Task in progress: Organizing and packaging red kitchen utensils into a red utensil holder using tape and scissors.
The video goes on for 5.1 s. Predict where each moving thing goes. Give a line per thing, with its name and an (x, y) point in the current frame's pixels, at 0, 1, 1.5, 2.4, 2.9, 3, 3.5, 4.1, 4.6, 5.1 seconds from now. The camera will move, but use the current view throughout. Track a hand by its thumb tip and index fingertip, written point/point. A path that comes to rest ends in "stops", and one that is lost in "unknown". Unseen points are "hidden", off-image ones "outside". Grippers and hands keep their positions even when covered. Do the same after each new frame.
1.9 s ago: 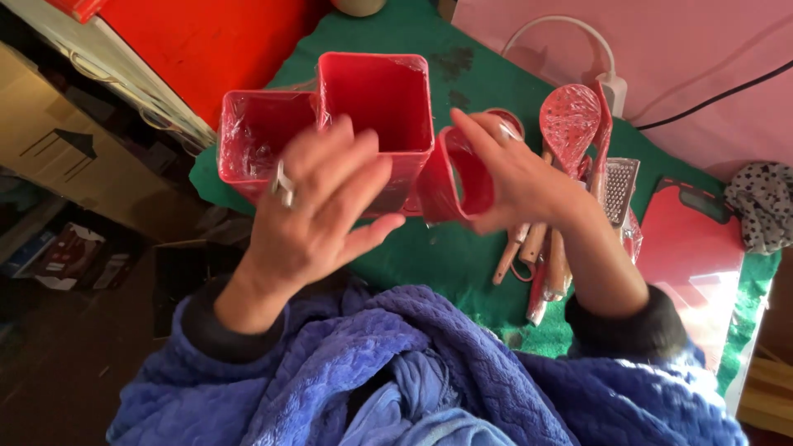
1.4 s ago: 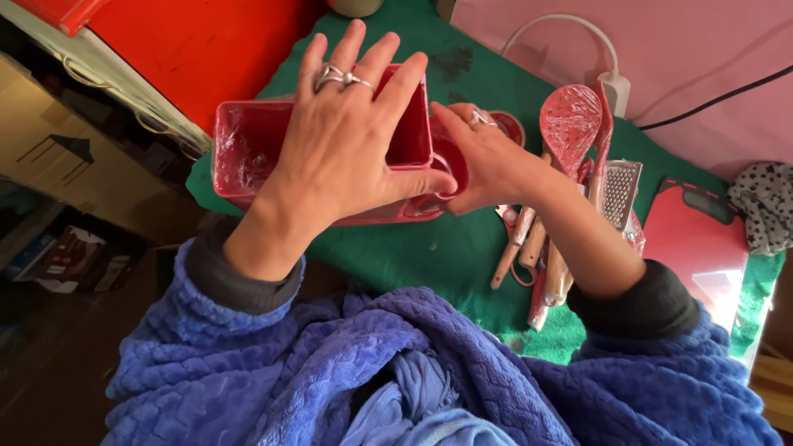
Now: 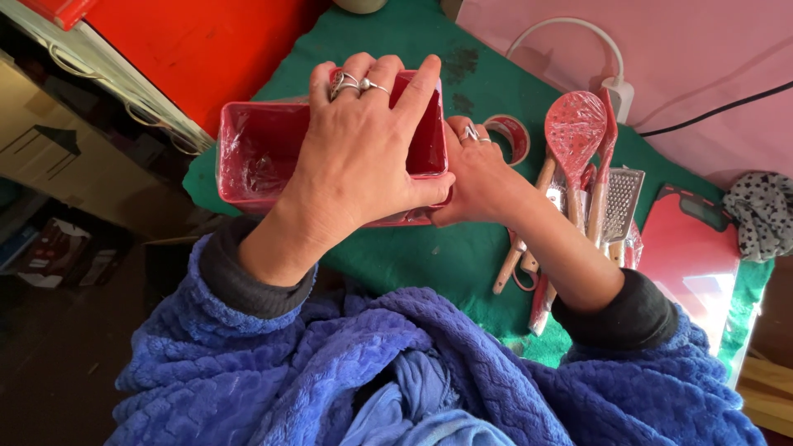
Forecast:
red utensil holder with two square compartments: (328, 155) (329, 153) (335, 157) (334, 165) (337, 165) (336, 166) (335, 167) (338, 159) (343, 171) (345, 169)
small round red cup: (450, 180) hidden hidden hidden hidden hidden hidden hidden (476, 202) hidden
left hand: (441, 178)/(431, 60) (443, 181)/(424, 69) (467, 193)/(425, 65) (468, 193)/(425, 81) (475, 189)/(432, 80) (472, 188)/(431, 80) (468, 188)/(426, 77) (468, 176)/(428, 72) (477, 185)/(437, 78) (507, 252)/(497, 192)
right hand: (426, 219)/(416, 127) (412, 222)/(403, 138) (432, 222)/(430, 107) (395, 146)/(397, 110) (419, 235)/(416, 110) (420, 242)/(413, 128) (414, 219)/(413, 131) (416, 215)/(422, 118) (416, 119)/(421, 74) (410, 138)/(403, 111)

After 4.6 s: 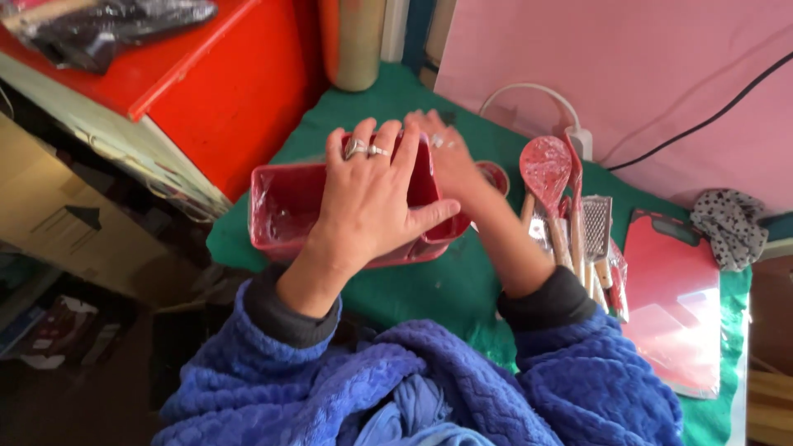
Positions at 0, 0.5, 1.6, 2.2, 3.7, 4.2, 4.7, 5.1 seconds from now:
red utensil holder with two square compartments: (341, 208) (342, 207) (342, 207) (342, 207) (326, 162) stops
small round red cup: (456, 221) hidden (452, 204) (412, 158) stops
left hand: (455, 206)/(412, 124) (489, 262)/(473, 211) (456, 259)/(462, 230) (206, 263)/(252, 228) (325, 181)/(314, 165) (315, 207)/(286, 182) (388, 265)/(381, 251) (391, 271)/(381, 259)
right hand: (400, 161)/(401, 124) (396, 177)/(388, 155) (440, 127)/(441, 102) (505, 207)/(461, 212) (368, 175)/(353, 130) (541, 174)/(555, 121) (555, 228)/(564, 222) (542, 221)/(550, 225)

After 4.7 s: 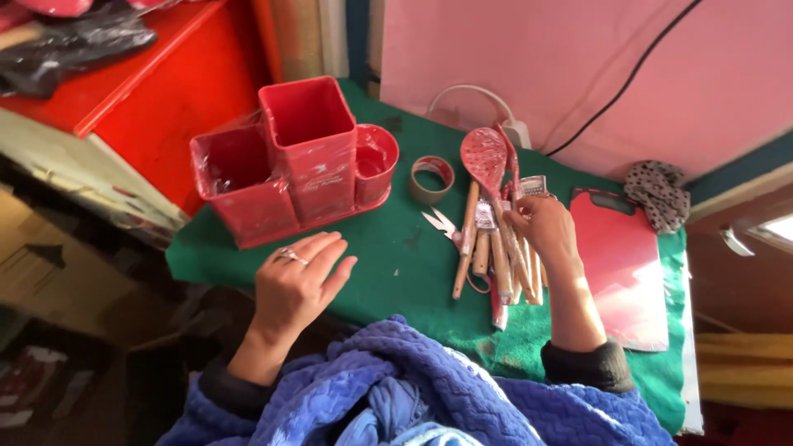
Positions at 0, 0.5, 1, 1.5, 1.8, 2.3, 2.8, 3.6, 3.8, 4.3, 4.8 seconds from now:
red perforated skimmer with wooden handle: (494, 195) (492, 195) (335, 55) (262, 33) (224, 22) (263, 88) (255, 91) (257, 95) (254, 93) (257, 93) (261, 92)
red slotted turner with wooden handle: (514, 173) (514, 173) (514, 173) (514, 173) (514, 173) (514, 173) (502, 165) outside outside (286, 44) (292, 54)
left hand: (346, 257)/(337, 244) (349, 262)/(338, 252) (298, 48)/outside unknown
right hand: (507, 213)/(515, 208) (495, 210)/(505, 213) (369, 126)/(370, 103) (297, 15)/outside (346, 77)/(345, 52) (492, 106)/(500, 92) (496, 160)/(504, 153) outside outside (328, 52)/(328, 37) (321, 62)/(319, 49)

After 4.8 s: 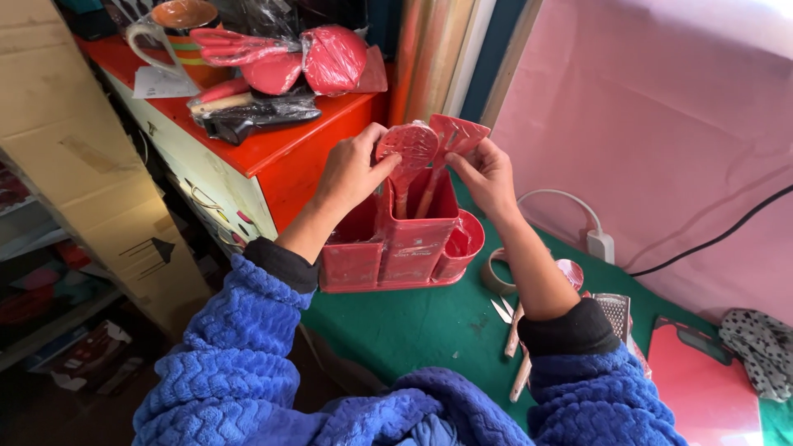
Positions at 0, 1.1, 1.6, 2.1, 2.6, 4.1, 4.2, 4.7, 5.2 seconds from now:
red perforated skimmer with wooden handle: (403, 171) (392, 156) stops
red slotted spoon with wooden handle: (567, 280) (567, 280) (567, 280) (567, 280) (553, 282) (460, 234) (446, 198) (376, 94) (395, 159)
metal grater with wooden handle: (615, 322) (615, 322) (602, 342) (573, 330) stops
left hand: (400, 155)/(390, 139) (409, 292)/(410, 277) (404, 310)/(405, 293) (397, 309)/(398, 291) (397, 306)/(399, 288) (450, 210)/(460, 170) (432, 163)/(436, 128) (340, 30)/(336, 20) (383, 143)/(376, 124)
right hand: (451, 155)/(452, 144) (603, 322)/(621, 309) (595, 324)/(592, 311) (633, 306)/(637, 300) (561, 259)/(569, 259) (510, 190)/(520, 164) (549, 192)/(547, 155) (528, 214)/(524, 199) (508, 216)/(510, 200)

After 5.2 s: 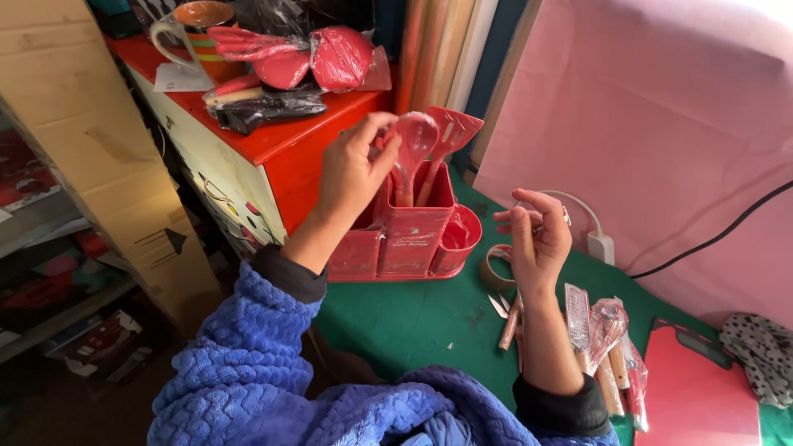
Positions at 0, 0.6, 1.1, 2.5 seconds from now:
red slotted spoon with wooden handle: (410, 151) (406, 172) stops
left hand: (399, 137)/(393, 118) (390, 176)/(366, 140) (420, 207)/(417, 179) (468, 130)/(458, 121)
right hand: (518, 210)/(519, 195) (616, 223)/(622, 214) (620, 289)/(626, 279) (600, 293)/(608, 274)

